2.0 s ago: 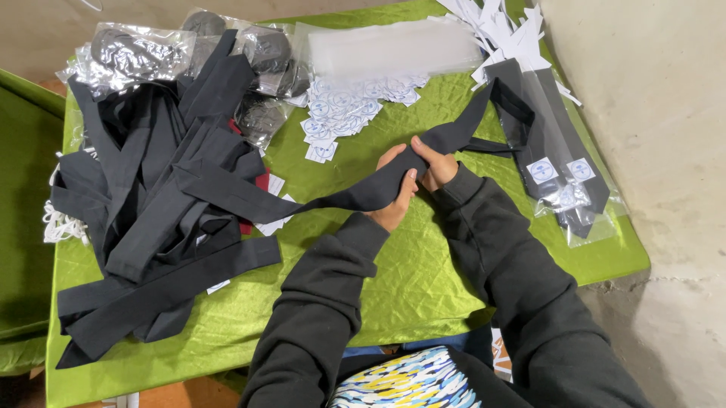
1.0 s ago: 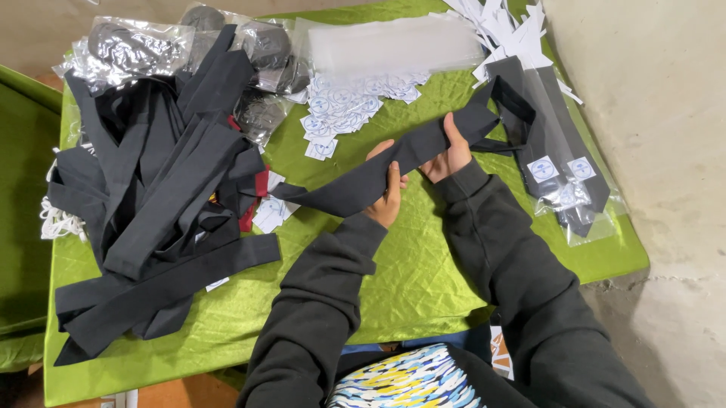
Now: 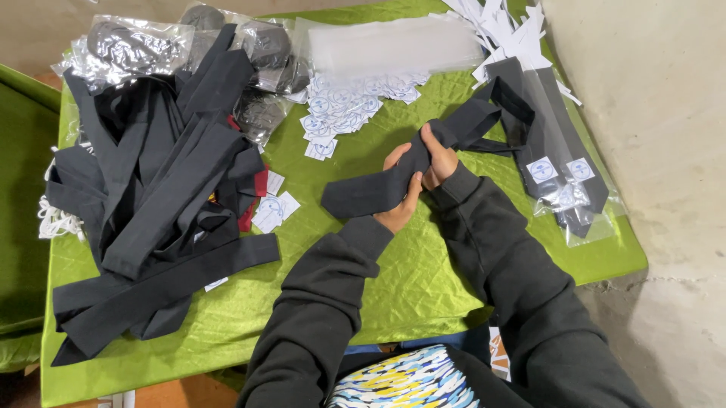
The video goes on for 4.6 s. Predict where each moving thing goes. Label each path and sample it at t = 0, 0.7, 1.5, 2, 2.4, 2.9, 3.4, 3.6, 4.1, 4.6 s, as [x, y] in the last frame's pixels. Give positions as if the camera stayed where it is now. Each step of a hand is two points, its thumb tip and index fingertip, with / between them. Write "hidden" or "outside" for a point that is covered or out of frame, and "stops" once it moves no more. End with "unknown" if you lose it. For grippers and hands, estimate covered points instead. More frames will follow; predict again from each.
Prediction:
dark grey necktie: [437, 135] [437, 133] [451, 121] [457, 116] [451, 113] [452, 117] [448, 114] [450, 112] [441, 118] [389, 107]
left hand: [419, 172]/[406, 140] [401, 170]/[397, 139] [400, 166]/[396, 138] [401, 169]/[401, 142] [387, 152]/[392, 140] [363, 293]/[446, 244] [425, 197]/[423, 169] [399, 155]/[382, 126] [377, 146]/[379, 163] [394, 158]/[394, 165]
right hand: [421, 125]/[410, 131] [401, 171]/[398, 168] [399, 154]/[400, 148] [417, 121]/[427, 121] [397, 120]/[406, 115] [406, 139]/[411, 119] [405, 132]/[410, 128] [398, 126]/[403, 132] [390, 134]/[408, 95] [391, 129]/[390, 149]

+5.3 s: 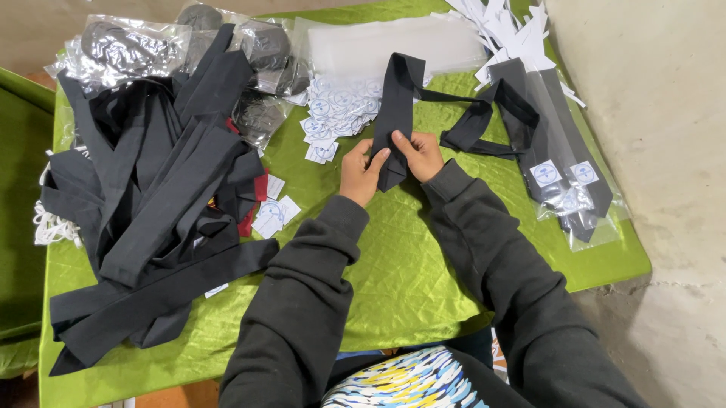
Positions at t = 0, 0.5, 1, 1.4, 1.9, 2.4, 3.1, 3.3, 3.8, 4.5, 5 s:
dark grey necktie: [397, 108] [396, 115] [390, 122] [386, 129] [384, 135] [385, 136] [386, 139] [384, 154] [386, 166] [388, 165] [393, 168]
left hand: [385, 148]/[387, 145] [380, 151]/[374, 135] [379, 150]/[378, 127] [375, 152]/[377, 135] [373, 149]/[367, 125] [373, 147]/[370, 127] [381, 151]/[380, 136] [368, 142]/[374, 160] [371, 148]/[377, 148] [381, 145]/[375, 167] [384, 154]/[370, 124]
right hand: [398, 134]/[398, 153] [397, 136]/[403, 166] [383, 144]/[386, 132] [385, 146]/[384, 128] [385, 135]/[382, 148] [391, 146]/[392, 165] [381, 142]/[383, 141] [391, 136]/[398, 155] [385, 144]/[398, 162] [394, 137]/[398, 154] [396, 138]/[399, 161]

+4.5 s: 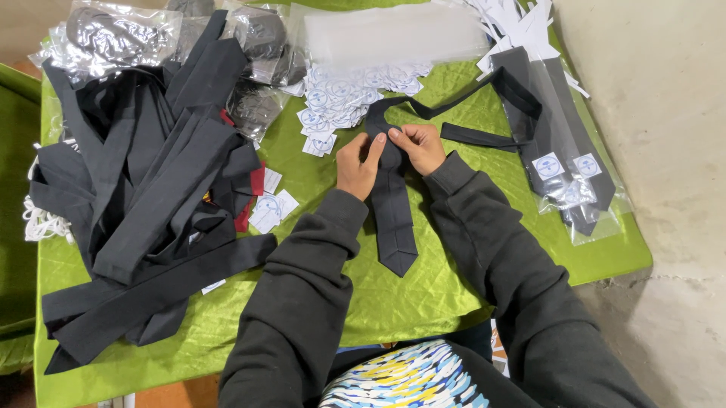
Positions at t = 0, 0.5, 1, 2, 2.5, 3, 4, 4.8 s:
dark grey necktie: [388, 156] [392, 160] [388, 164] [393, 188] [399, 199] [400, 201] [401, 204] [407, 207]
left hand: [380, 136]/[374, 159] [383, 145]/[369, 115] [378, 134]/[380, 121] [375, 143]/[381, 129] [395, 155]/[391, 127] [394, 156]/[391, 163] [386, 141]/[384, 147] [378, 137]/[371, 122]
right hand: [394, 128]/[398, 145] [396, 129]/[398, 152] [391, 130]/[398, 154] [383, 139]/[386, 141] [389, 136]/[391, 121] [399, 118]/[389, 140] [387, 139]/[384, 123] [383, 142]/[388, 136]

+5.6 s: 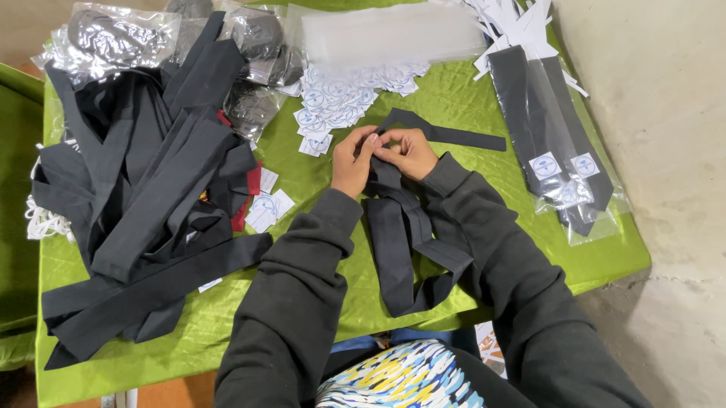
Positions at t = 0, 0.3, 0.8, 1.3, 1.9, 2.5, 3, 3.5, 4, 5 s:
dark grey necktie: [408, 210] [407, 212] [404, 210] [402, 209] [399, 209] [396, 210] [387, 213] [310, 167] [318, 152] [245, 164]
left hand: [371, 133]/[378, 129] [372, 137]/[380, 144] [380, 137]/[376, 120] [380, 144]/[371, 168] [379, 151]/[368, 169] [392, 153]/[380, 174] [408, 204]/[412, 187] [221, 113]/[216, 95] [240, 90]/[236, 60] outside
right hand: [377, 148]/[375, 145] [383, 133]/[386, 116] [373, 139]/[382, 135] [380, 130]/[373, 127] [390, 133]/[391, 143] [396, 117]/[385, 129] [429, 99]/[400, 123] [532, 71]/[514, 107] [526, 64]/[556, 35] [490, 130]/[469, 93]

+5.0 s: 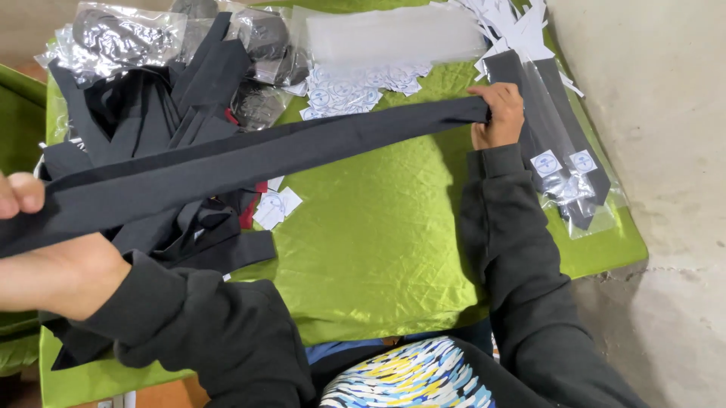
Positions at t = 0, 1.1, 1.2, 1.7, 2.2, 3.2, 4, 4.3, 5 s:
dark grey necktie: [255, 156] [273, 139] [278, 139] [281, 141] [282, 129] [297, 143] [292, 140] [305, 150] [302, 151]
left hand: outside [110, 166]/[95, 138] [117, 167]/[94, 143] [120, 179]/[94, 148] [86, 152]/[83, 140] [152, 157]/[135, 127] [107, 171]/[83, 141] [117, 171]/[104, 132] [134, 157]/[118, 146]
right hand: [489, 126]/[470, 90] [483, 92]/[476, 90] [502, 90]/[501, 87] [453, 101]/[452, 100] [441, 117]/[443, 103] [449, 109]/[463, 106] [474, 90]/[481, 89] [486, 104]/[494, 88] [477, 104]/[482, 85]

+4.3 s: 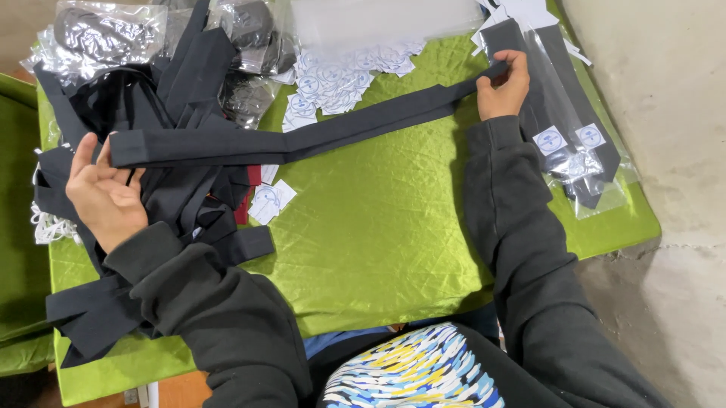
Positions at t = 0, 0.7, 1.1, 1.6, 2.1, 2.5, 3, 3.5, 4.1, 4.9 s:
left hand: [108, 173]/[93, 135] [128, 158]/[111, 147] [82, 144]/[114, 144] [150, 157]/[127, 147] [129, 150]/[92, 135] [132, 154]/[95, 136] [131, 162]/[107, 144] [153, 184]/[137, 155] [153, 188]/[136, 161] [136, 179]/[122, 163]
right hand: [488, 79]/[496, 61] [478, 79]/[483, 59] [514, 64]/[547, 48] [478, 73]/[514, 39] [478, 70]/[538, 39] [437, 87]/[457, 55] [453, 84]/[467, 63] [463, 100]/[472, 71] [478, 90]/[477, 71] [489, 100]/[505, 79]

